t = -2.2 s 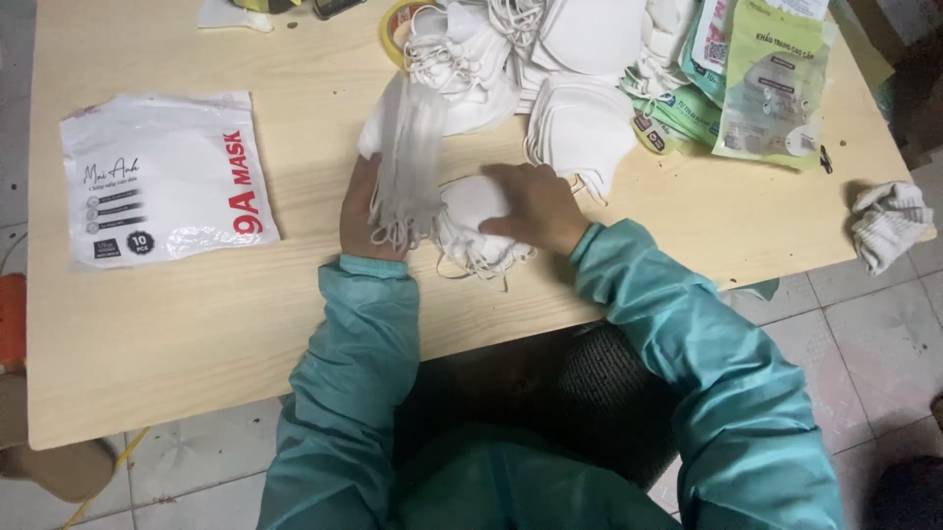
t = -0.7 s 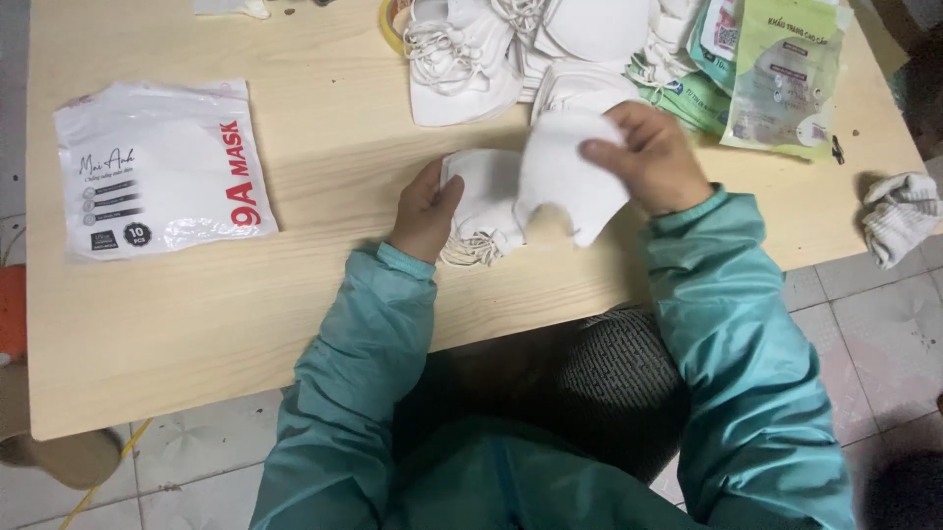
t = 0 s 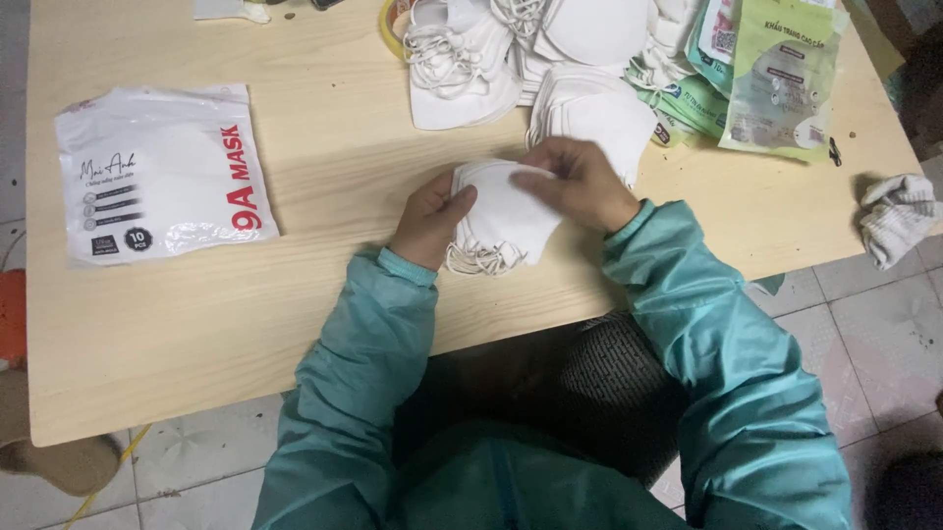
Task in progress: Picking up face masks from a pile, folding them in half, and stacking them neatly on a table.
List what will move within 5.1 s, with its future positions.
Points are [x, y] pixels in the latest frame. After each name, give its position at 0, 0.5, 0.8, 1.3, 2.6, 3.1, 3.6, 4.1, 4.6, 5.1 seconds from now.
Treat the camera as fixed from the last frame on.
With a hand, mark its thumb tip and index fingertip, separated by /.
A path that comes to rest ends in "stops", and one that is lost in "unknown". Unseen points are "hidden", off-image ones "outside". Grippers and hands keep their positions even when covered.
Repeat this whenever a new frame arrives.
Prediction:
stack of white face masks: [495, 215] [498, 212] [497, 213] [486, 204] [497, 213] [494, 211] [492, 211] [490, 208] [482, 201] [471, 203]
white folded face mask: [510, 209] [507, 204] [506, 204] [492, 196] hidden hidden hidden hidden hidden hidden
white folded face mask: hidden [596, 133] [596, 133] [619, 103] [506, 204] [501, 201] hidden hidden hidden hidden
white folded face mask: hidden hidden hidden hidden [593, 134] [593, 113] [505, 204] [495, 196] [485, 187] hidden
white folded face mask: hidden hidden hidden hidden hidden hidden hidden [584, 180] [558, 209] [530, 219]
left hand: [474, 187]/[476, 162] [468, 186]/[477, 167] [468, 186]/[476, 166] [454, 177]/[459, 158] [467, 196]/[455, 148] [464, 194]/[478, 180] [459, 189]/[462, 189] [456, 183]/[452, 175] [454, 179]/[459, 167] [483, 190]/[496, 177]
right hand: [517, 180]/[521, 171] [601, 147]/[643, 83] [599, 150]/[639, 81] [652, 91]/[660, 92] [593, 148]/[644, 83] [639, 95]/[648, 94] [516, 184]/[517, 159] [585, 178]/[611, 148] [562, 176]/[562, 155] [529, 191]/[531, 177]

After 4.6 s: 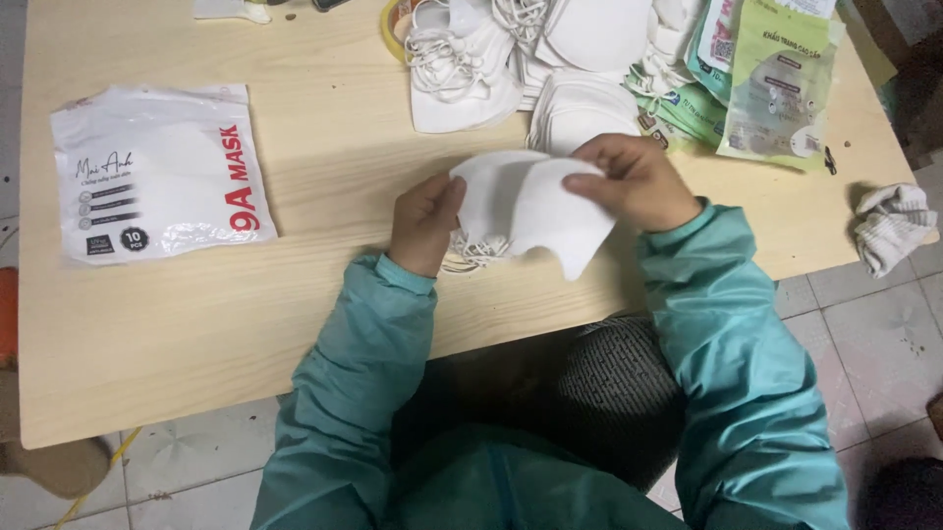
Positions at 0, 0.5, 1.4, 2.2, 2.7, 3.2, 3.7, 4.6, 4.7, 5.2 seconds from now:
stack of white face masks: [483, 206] [473, 208] [490, 215] [488, 212] [478, 210] [486, 220] [490, 221] [504, 220] stops
white folded face mask: [560, 215] [531, 224] [496, 206] [494, 202] [479, 199] hidden hidden hidden hidden hidden
white folded face mask: hidden hidden [586, 144] [593, 143] [558, 177] [514, 199] [537, 160] [512, 211] stops
left hand: [455, 183]/[461, 171] [485, 195]/[498, 182] [453, 188]/[457, 184] [447, 182]/[462, 191] [449, 180]/[458, 171] [454, 174]/[467, 164] [455, 178]/[462, 166] [462, 184]/[469, 171] [466, 188]/[472, 176] [467, 188]/[475, 201]
right hand: [565, 183]/[565, 162] [531, 197]/[533, 183] [592, 162]/[611, 110] [636, 116]/[635, 112] [585, 137]/[590, 127] [540, 162]/[543, 154] [576, 138]/[575, 126] [588, 134]/[586, 124] [598, 145]/[616, 119] [630, 113]/[634, 108]

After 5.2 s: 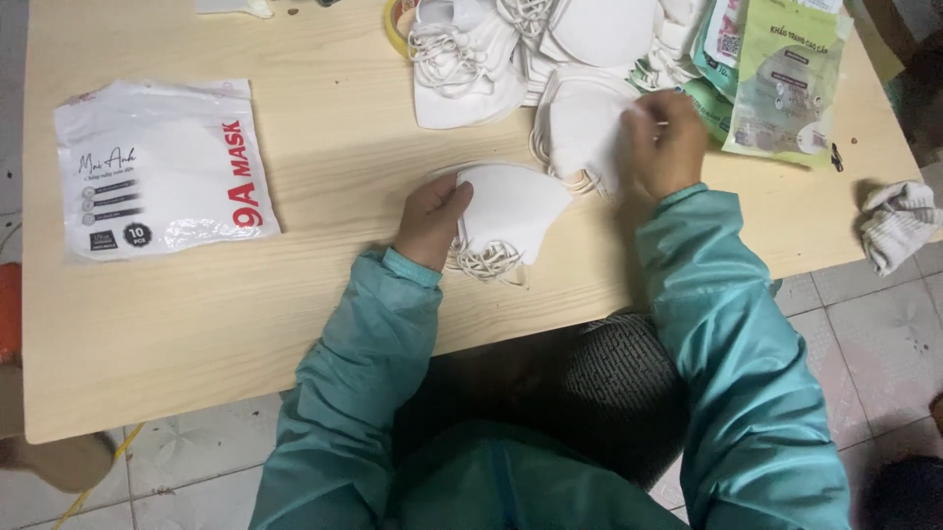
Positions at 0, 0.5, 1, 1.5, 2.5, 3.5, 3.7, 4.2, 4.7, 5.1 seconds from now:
white folded face mask: [592, 130] [524, 193] [516, 202] [516, 201] hidden hidden hidden hidden hidden hidden
white folded face mask: hidden hidden [594, 111] [592, 125] [517, 205] [521, 204] [521, 202] hidden hidden hidden
white folded face mask: hidden hidden hidden hidden [593, 115] [602, 116] [603, 106] [522, 197] [528, 199] [531, 200]
left hand: [469, 185]/[477, 199] [452, 188]/[455, 178] [464, 184]/[468, 170] [464, 183]/[469, 169] [473, 182]/[478, 168] [472, 184]/[477, 170] [467, 189]/[471, 176] [468, 181]/[473, 167] [480, 189]/[484, 170] [479, 190]/[489, 184]
right hand: [634, 109]/[638, 105] [553, 159]/[559, 154] [567, 141]/[568, 138] [607, 144]/[627, 135] [540, 186]/[545, 179] [652, 102]/[660, 95] [656, 95]/[661, 90] [555, 177]/[558, 170] [607, 127]/[627, 105] [612, 128]/[631, 122]

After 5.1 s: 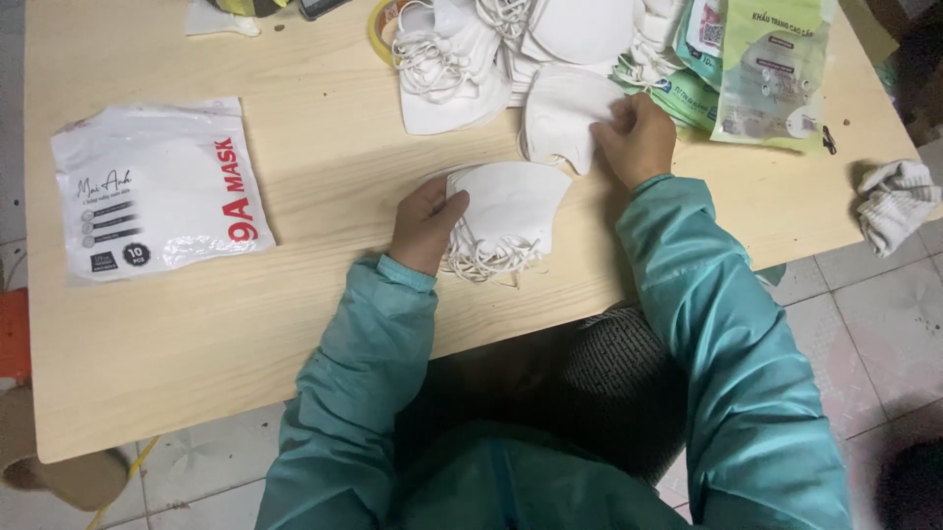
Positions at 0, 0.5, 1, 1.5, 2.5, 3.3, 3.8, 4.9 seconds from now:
stack of white face masks: [501, 216] [502, 215] [498, 216] [499, 219] [500, 218] [490, 224] [484, 213] [478, 197]
white folded face mask: [575, 118] [587, 113] [579, 112] [508, 198] [512, 201] hidden hidden hidden
white folded face mask: hidden hidden hidden [575, 101] [575, 113] [527, 185] [488, 174] hidden
bunch of white face masks: hidden hidden hidden hidden hidden hidden [458, 203] [527, 137]
left hand: [465, 195]/[474, 189] [466, 194]/[473, 174] [463, 193]/[465, 173] [460, 184]/[466, 170] [466, 190]/[469, 182] [458, 182]/[471, 186] [418, 167]/[416, 144] [440, 180]/[450, 161]
right hand: [598, 125]/[616, 118] [639, 95]/[645, 91] [628, 99]/[631, 69] [544, 159]/[537, 134] [623, 92]/[620, 78] [566, 140]/[564, 140] [552, 133]/[550, 127] [582, 134]/[615, 69]

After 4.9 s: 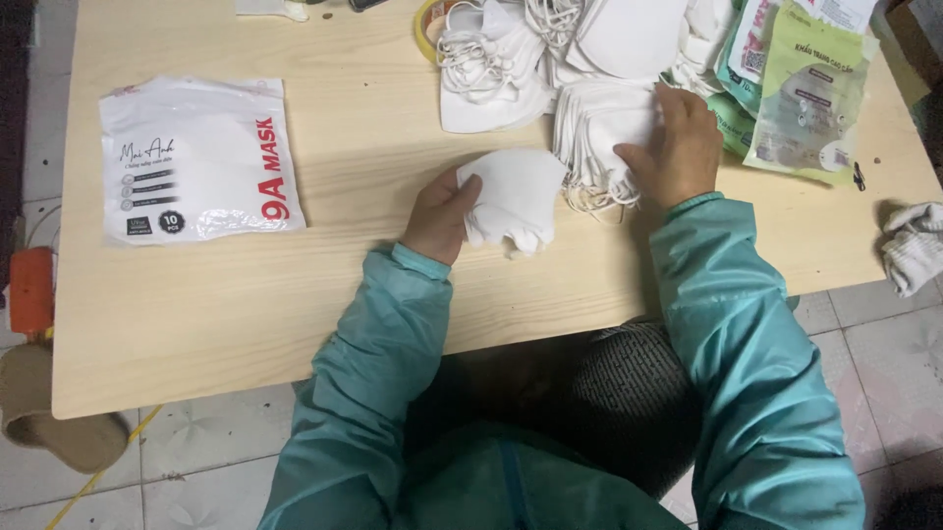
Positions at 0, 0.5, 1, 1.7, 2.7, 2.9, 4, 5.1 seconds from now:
stack of white face masks: [511, 200] [520, 205] [515, 203] [519, 227] [527, 217] [519, 216] [529, 218] [523, 228]
bunch of white face masks: [604, 141] [637, 129] stops
white folded face mask: hidden [619, 144] [631, 144] [543, 222] [532, 210] [522, 208] hidden hidden
white folded face mask: hidden hidden hidden [639, 142] [635, 144] [606, 175] [539, 211] hidden
white folded face mask: hidden hidden hidden hidden hidden hidden [619, 149] [545, 219]
left hand: [476, 179]/[487, 162] [492, 185]/[504, 174] [490, 181]/[503, 191] [492, 188]/[512, 187] [495, 188]/[508, 172] [495, 185]/[509, 167] [497, 188]/[507, 173] [504, 191]/[512, 177]
right hand: [618, 148]/[658, 87] [625, 147]/[650, 94] [670, 112]/[664, 106] [556, 180]/[551, 173] [656, 119]/[664, 119] [628, 143]/[635, 132] [613, 160]/[637, 105] [547, 187]/[550, 177]

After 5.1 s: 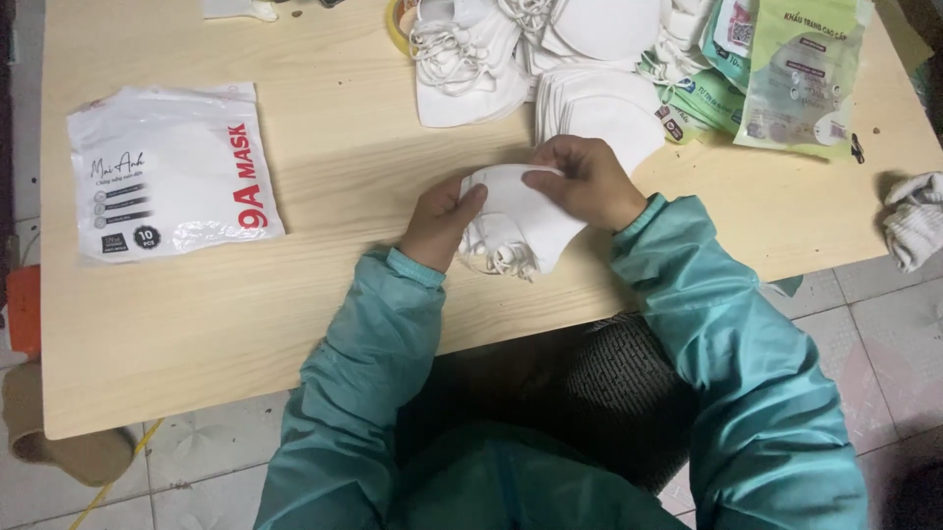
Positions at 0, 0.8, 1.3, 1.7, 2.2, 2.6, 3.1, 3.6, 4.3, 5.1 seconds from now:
white folded face mask: [616, 130] [616, 130] [616, 130] [605, 140] [558, 203] [524, 225] [522, 218] [510, 211] hidden hidden
white folded face mask: hidden hidden hidden hidden hidden [607, 136] [607, 136] [600, 126] [529, 206] [531, 216]
left hand: [482, 187]/[490, 171] [474, 193]/[464, 147] [484, 203]/[493, 171] [482, 204]/[496, 193] [488, 189]/[495, 179] [509, 199]/[505, 196] [489, 195]/[499, 196] [480, 192]/[486, 201] [477, 180]/[492, 182] [503, 191]/[504, 187]
right hand: [526, 180]/[529, 169] [599, 149]/[618, 97] [604, 146]/[624, 100] [619, 122]/[628, 103] [544, 192]/[547, 169] [515, 210]/[513, 185] [603, 139]/[622, 99] [639, 99]/[651, 87] [537, 174]/[535, 158] [531, 185]/[530, 171]

